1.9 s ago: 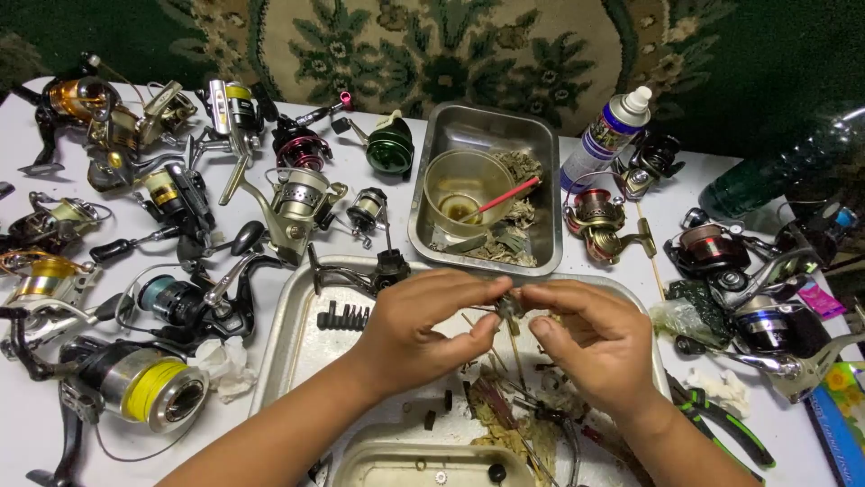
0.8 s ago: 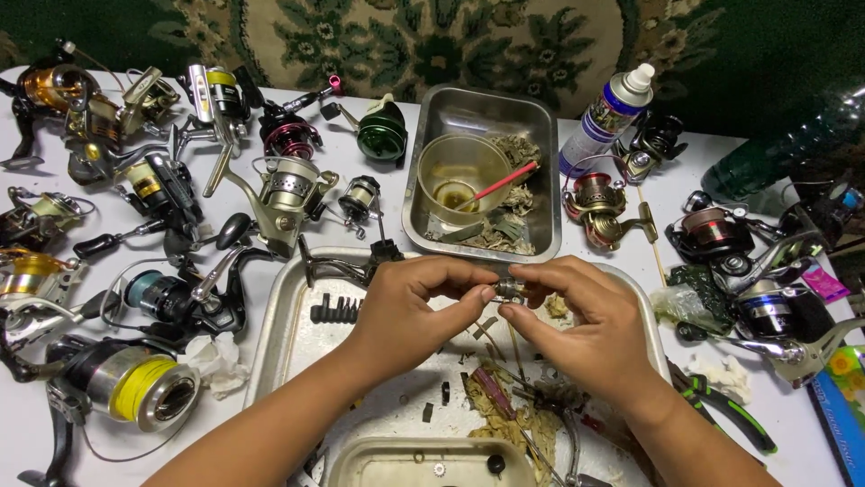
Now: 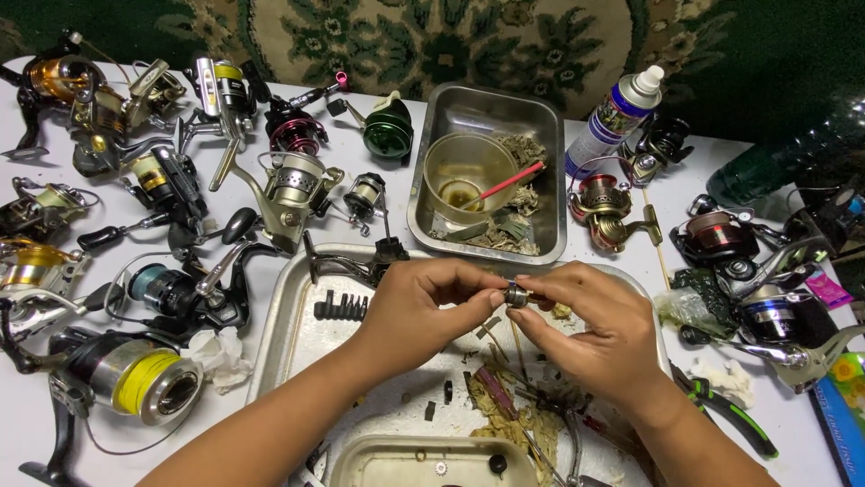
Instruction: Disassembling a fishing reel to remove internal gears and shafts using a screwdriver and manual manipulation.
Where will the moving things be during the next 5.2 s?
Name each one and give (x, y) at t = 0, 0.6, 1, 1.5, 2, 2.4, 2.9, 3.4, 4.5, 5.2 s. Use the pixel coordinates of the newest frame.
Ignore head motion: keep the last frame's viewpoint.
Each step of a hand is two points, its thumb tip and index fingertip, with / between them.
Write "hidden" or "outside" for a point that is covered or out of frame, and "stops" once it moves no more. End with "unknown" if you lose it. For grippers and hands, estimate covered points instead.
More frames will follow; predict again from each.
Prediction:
brass pinion gear with bearing assembly: (516, 295) (514, 291) (516, 291) (515, 294) (519, 291) (504, 322) (518, 317) (537, 319) (623, 280) (598, 277)
black fishing reel body with shaft: (388, 254) (388, 254) (388, 254) (388, 254) (388, 254) (388, 254) (388, 254) (388, 262) (501, 275) (496, 305)
left hand: (499, 296)/(504, 294) (495, 292)/(500, 281) (496, 294)/(502, 282) (492, 297)/(508, 285) (492, 297)/(499, 272) (389, 246)/(402, 214) (403, 278)/(356, 228) (409, 267)/(369, 246) (501, 309)/(524, 261) (492, 331)/(522, 292)
right hand: (510, 311)/(518, 279) (513, 313)/(528, 279) (520, 308)/(528, 290) (522, 309)/(527, 294) (533, 297)/(531, 282) (517, 332)/(514, 318) (532, 328)/(532, 314) (552, 331)/(550, 312) (648, 283)/(646, 271) (618, 279)/(615, 265)

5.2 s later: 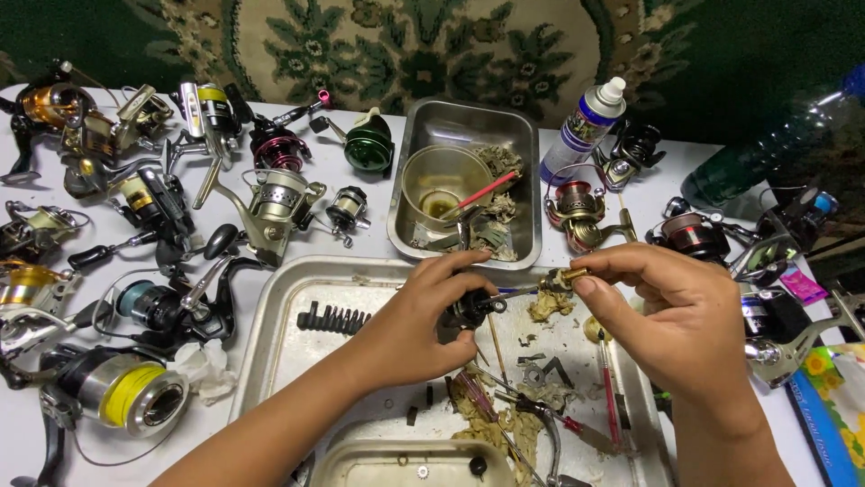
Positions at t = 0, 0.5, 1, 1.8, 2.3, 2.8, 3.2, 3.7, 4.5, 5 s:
brass pinion gear with bearing assembly: (561, 279) (551, 284) (535, 290) (505, 312) (497, 320) (493, 329) (488, 335) stops
black fishing reel body with shaft: (468, 308) (463, 312) (467, 320) (471, 329) stops
left hand: (468, 334)/(496, 296) (469, 337)/(497, 296) (473, 347)/(503, 304) (493, 363)/(507, 305) (493, 364)/(509, 308) (490, 362)/(507, 318) (486, 361)/(507, 315) (484, 360)/(509, 310) stops
right hand: (579, 280)/(577, 267) (566, 288)/(564, 274) (549, 291)/(547, 281) (519, 312)/(516, 301) (505, 324)/(502, 315) (502, 335)/(497, 327) (505, 342)/(491, 334) (498, 342)/(491, 330) (493, 333)/(496, 331) (490, 338)/(495, 329)

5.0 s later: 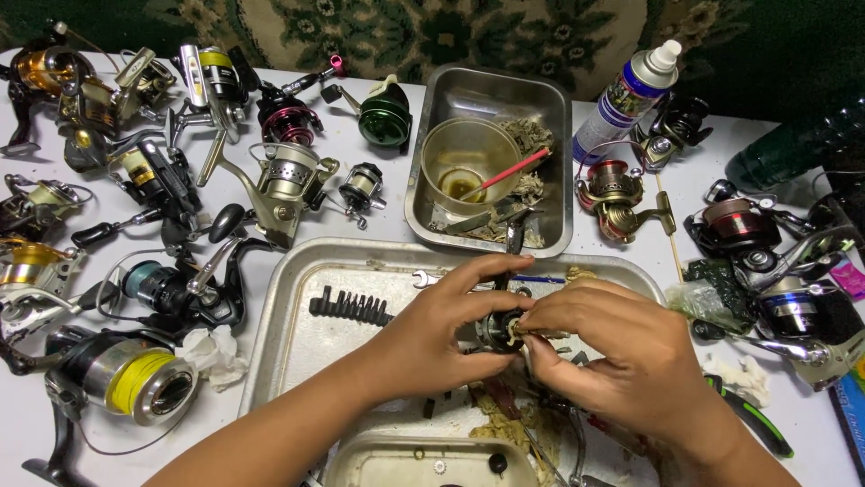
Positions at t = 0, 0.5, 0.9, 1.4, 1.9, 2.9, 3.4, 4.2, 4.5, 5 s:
brass pinion gear with bearing assembly: (516, 330) (516, 333) (514, 333) (511, 337) hidden hidden hidden (496, 330) (481, 290) (464, 271)
black fishing reel body with shaft: (499, 330) (501, 334) (498, 334) (498, 337) (500, 347) (495, 347) (487, 338) (485, 331) (474, 295) (457, 276)
left hand: (514, 358)/(537, 303) (510, 365)/(538, 313) (508, 359)/(537, 307) (505, 366)/(535, 315) (517, 380)/(524, 338) (514, 373)/(515, 340) (511, 370)/(516, 319) (509, 361)/(496, 319) (493, 330)/(485, 278) (486, 307)/(483, 220)
right hand: (521, 338)/(527, 328) (526, 340)/(532, 339) (525, 342)/(530, 337) (521, 351)/(528, 343) (530, 341)/(532, 331) (526, 338)/(523, 323) (517, 339)/(529, 335) (515, 337)/(523, 329) (568, 310)/(556, 290) (521, 322)/(519, 302)

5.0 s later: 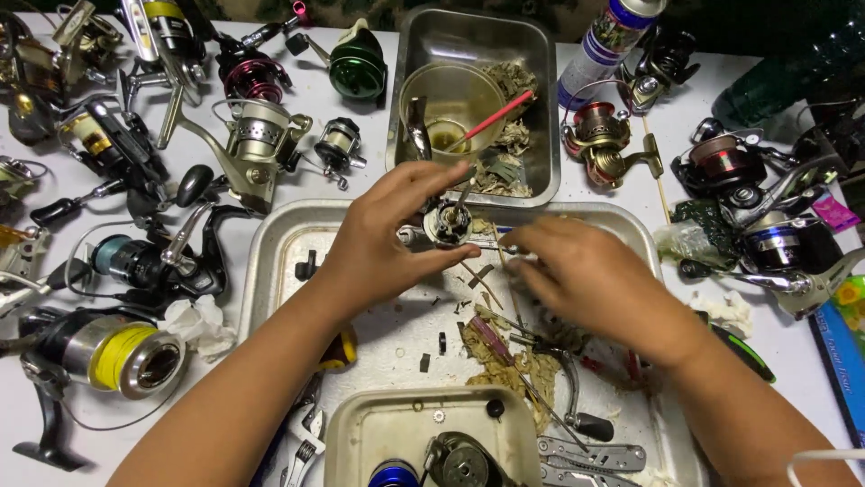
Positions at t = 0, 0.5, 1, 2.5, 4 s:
brass pinion gear with bearing assembly: (450, 219) (447, 213) (467, 236) (482, 245) (487, 253)
black fishing reel body with shaft: (443, 225) (440, 222) (458, 243) (475, 253) (480, 259)
short wooden stick: (480, 283) (519, 258) (561, 231) (530, 224) (555, 228)
left hand: (474, 256)/(467, 163) (469, 247)/(465, 179) (485, 278)/(491, 209) (497, 290)/(502, 209) (504, 299)/(510, 214)
right hand: (511, 270)/(508, 251) (471, 283)/(478, 270) (575, 247)/(550, 206) (521, 251)/(523, 237) (522, 246)/(527, 231)

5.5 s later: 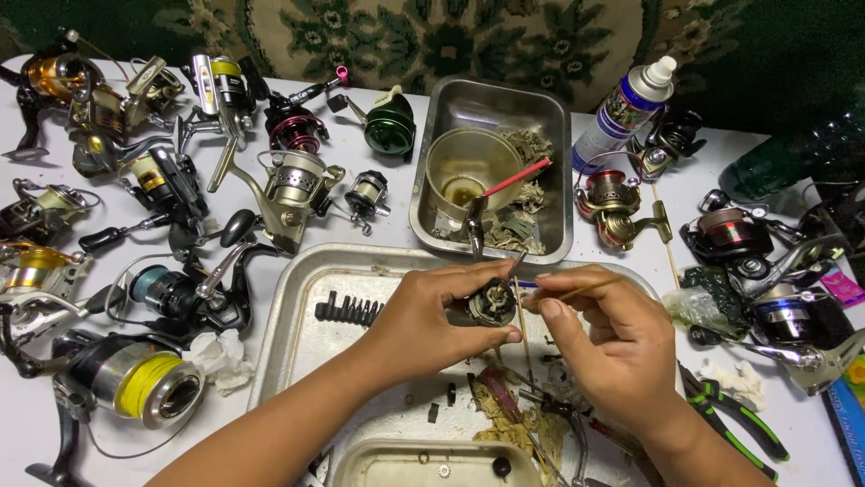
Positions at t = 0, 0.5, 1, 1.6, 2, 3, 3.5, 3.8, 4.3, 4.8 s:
brass pinion gear with bearing assembly: (496, 295) (477, 273) (510, 308) (509, 312) (509, 312) (509, 316) (499, 300) (495, 291) (463, 259) (486, 271)
black fishing reel body with shaft: (489, 303) (472, 281) (500, 313) (501, 316) (500, 317) (500, 320) (495, 306) (492, 299) (464, 269) (488, 281)
short wooden stick: (574, 292) (489, 350) stops
left hand: (515, 343)/(513, 260) (504, 311)/(490, 236) (510, 331)/(514, 278) (506, 337)/(518, 285) (509, 336)/(519, 276) (500, 331)/(521, 278) (517, 338)/(518, 261) (518, 334)/(513, 254) (504, 292)/(487, 235) (514, 298)/(498, 244)
right hand: (548, 305)/(542, 285) (525, 321)/(532, 248) (514, 330)/(519, 264) (516, 328)/(512, 282) (512, 325)/(511, 295) (512, 331)/(515, 303) (520, 325)/(518, 275) (522, 318)/(520, 274) (507, 320)/(510, 300) (513, 306)/(514, 301)

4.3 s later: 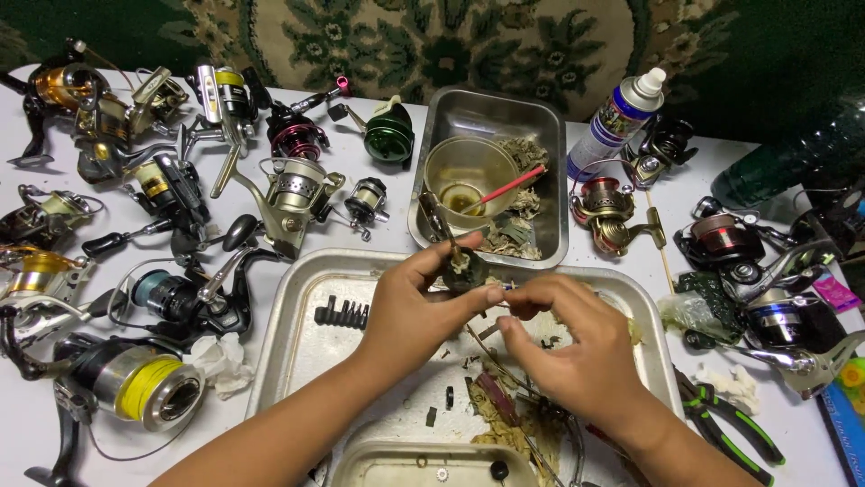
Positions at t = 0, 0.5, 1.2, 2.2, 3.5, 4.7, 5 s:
brass pinion gear with bearing assembly: (459, 262) (482, 274) (489, 280) (509, 310) stops
black fishing reel body with shaft: (461, 272) (484, 284) (491, 290) (500, 314) stops
left hand: (499, 294)/(483, 240) (509, 300)/(494, 248) (517, 314)/(505, 258) (518, 346)/(516, 271) stops
right hand: (503, 321)/(506, 302) (509, 308)/(510, 303) (511, 325)/(517, 325) (513, 324)/(516, 287) (525, 325)/(516, 295) (510, 331)/(518, 302) (509, 329)/(515, 308)

